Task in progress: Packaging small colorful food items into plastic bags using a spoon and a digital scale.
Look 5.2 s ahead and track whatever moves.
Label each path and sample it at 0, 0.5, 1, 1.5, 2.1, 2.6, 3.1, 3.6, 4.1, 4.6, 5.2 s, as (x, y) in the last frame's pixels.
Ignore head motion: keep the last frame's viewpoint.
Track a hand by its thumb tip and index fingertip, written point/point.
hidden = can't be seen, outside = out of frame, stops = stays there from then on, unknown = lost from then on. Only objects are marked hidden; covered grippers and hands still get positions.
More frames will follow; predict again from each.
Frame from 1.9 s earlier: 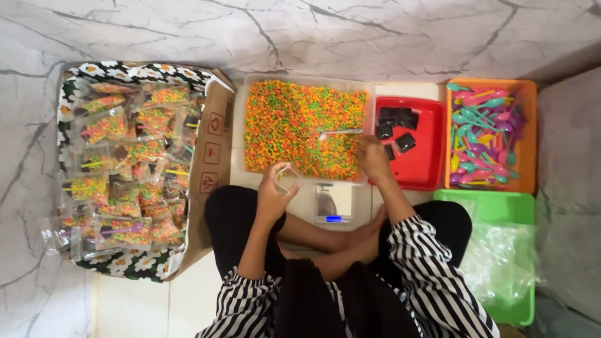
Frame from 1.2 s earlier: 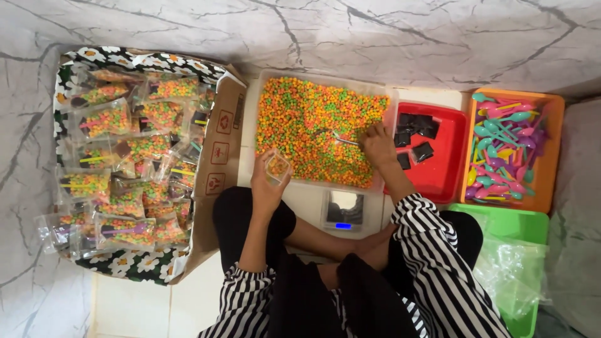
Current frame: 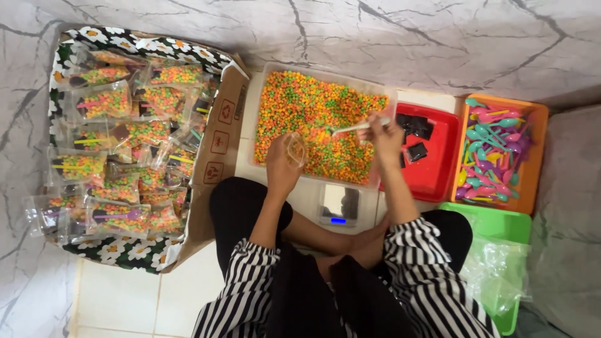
metal spoon: (349, 129) (375, 135) (335, 156) (356, 123) (370, 133) (339, 153) (357, 134) (340, 145) (378, 135) (349, 159) (350, 135)
clear zip bag of colorful cereal: (296, 150) (312, 142) (286, 153) (305, 141) (299, 140) (290, 146) (294, 145) (330, 138) (315, 140) (305, 143) (324, 144)
left hand: (306, 156)/(290, 132) (319, 151)/(305, 125) (302, 159)/(279, 136) (318, 147)/(300, 122) (312, 144)/(294, 124) (308, 150)/(287, 129) (304, 150)/(288, 126) (337, 144)/(335, 111) (316, 133)/(313, 107) (316, 149)/(305, 119) (331, 151)/(319, 120)
right hand: (372, 118)/(371, 116) (403, 130)/(402, 121) (345, 147)/(344, 143) (386, 108)/(385, 100) (392, 136)/(389, 130) (352, 148)/(348, 148) (382, 124)/(380, 118) (340, 152)/(337, 140) (401, 138)/(398, 132) (364, 149)/(363, 145) (368, 138)/(368, 127)

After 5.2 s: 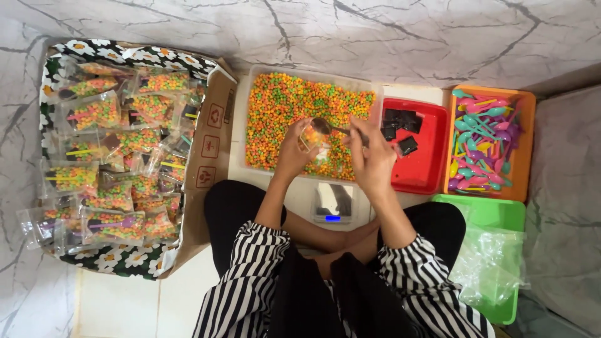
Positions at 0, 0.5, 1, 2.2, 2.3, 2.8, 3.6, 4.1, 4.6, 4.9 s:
metal spoon: (338, 130) (355, 141) (332, 140) stops
clear zip bag of colorful cereal: (314, 141) (312, 150) (320, 186) (337, 210) (337, 210) (337, 210) (340, 207) (361, 206) (376, 173) (389, 168)
left hand: (321, 147)/(308, 117) (315, 152)/(301, 130) (325, 186)/(320, 149) (287, 207)/(285, 194) (288, 208)/(286, 195) (288, 209)/(287, 197) (301, 216)/(298, 198) (366, 217)/(364, 194) (388, 184)/(380, 162) (402, 181)/(393, 158)
right hand: (353, 131)/(352, 120) (373, 151)/(386, 132) (325, 185)/(326, 173) (383, 197)/(387, 193) (384, 196)/(386, 191) (383, 198)/(384, 192) (363, 213)/(364, 209) (378, 208)/(378, 202) (394, 139)/(396, 132) (383, 132)/(386, 127)

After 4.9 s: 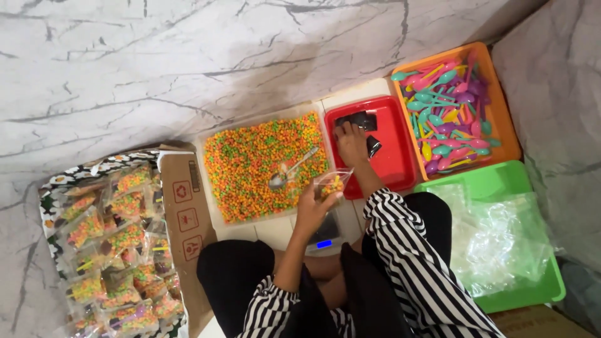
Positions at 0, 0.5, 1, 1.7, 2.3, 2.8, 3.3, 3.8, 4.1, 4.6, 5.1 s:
clear zip bag of colorful cereal: (332, 185) (333, 185) (332, 230) (318, 293) (329, 294) (323, 294) (325, 297) (323, 302) (323, 295) (223, 271) (145, 316)
dark chocolate sachet: hidden (357, 149) (339, 218) (321, 276) (322, 281) (320, 283) (322, 287) (279, 280) (256, 277) (221, 272) (141, 321)
left hand: (346, 194)/(333, 173) (342, 195)/(332, 173) (344, 247)/(338, 218) (308, 311)/(319, 305) (343, 328)/(345, 299) (319, 297)/(319, 289) (320, 310)/(314, 297) (315, 316)/(308, 310) (311, 311)/(304, 307) (184, 308)/(181, 303) outside
right hand: (338, 139)/(339, 134) (363, 140)/(361, 136) (342, 228)/(339, 223) (322, 295)/(316, 295) (327, 299)/(320, 266) (332, 312)/(329, 299) (327, 311)/(325, 301) (319, 312)/(319, 304) (316, 302)/(318, 295) (381, 194)/(383, 186) (362, 200)/(362, 192)

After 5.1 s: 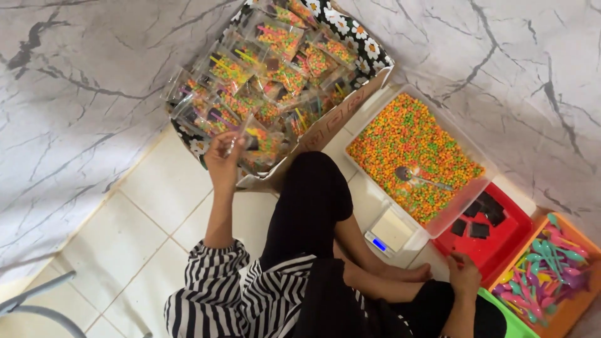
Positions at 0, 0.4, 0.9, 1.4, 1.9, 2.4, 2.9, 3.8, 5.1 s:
clear zip bag of colorful cereal: (260, 145) (262, 83) (286, 87) stops
dark chocolate sachet: (251, 143) (252, 74) (256, 69) stops
clear zip bag: hidden hidden hidden hidden hidden outside outside (480, 319) (521, 282)
left hand: (243, 139)/(237, 135) (242, 79)/(225, 63) (358, 189)/(363, 168) (363, 198)/(372, 184) (364, 204)/(369, 194) (448, 275)/(472, 262) outside/(514, 314) (456, 336)/(493, 318) (516, 303)/(542, 283)
right hand: (450, 257)/(452, 252) (446, 260)/(448, 256) (446, 258)/(452, 256) outside outside outside outside outside (576, 294)/(590, 298)

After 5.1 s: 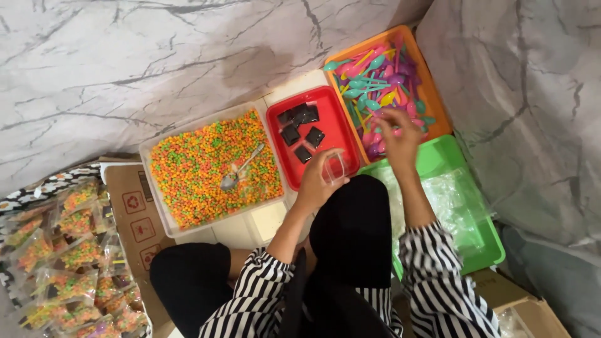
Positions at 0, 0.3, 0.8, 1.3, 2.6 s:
metal spoon: (242, 167) (242, 167) (242, 167) (242, 167) (193, 171)
clear zip bag: (333, 169) (312, 194) (249, 223) (224, 218) (144, 237)
small pink plastic spoon: (383, 120) (317, 185) hidden hidden (143, 239)
left hand: (352, 184)/(342, 150) (331, 203)/(316, 166) (267, 229)/(244, 197) (238, 225)/(213, 200) (154, 229)/(130, 222)
right hand: (372, 120)/(379, 111) (331, 175)/(339, 169) (245, 212)/(246, 210) (225, 207)/(223, 197) (201, 161)/(201, 164)

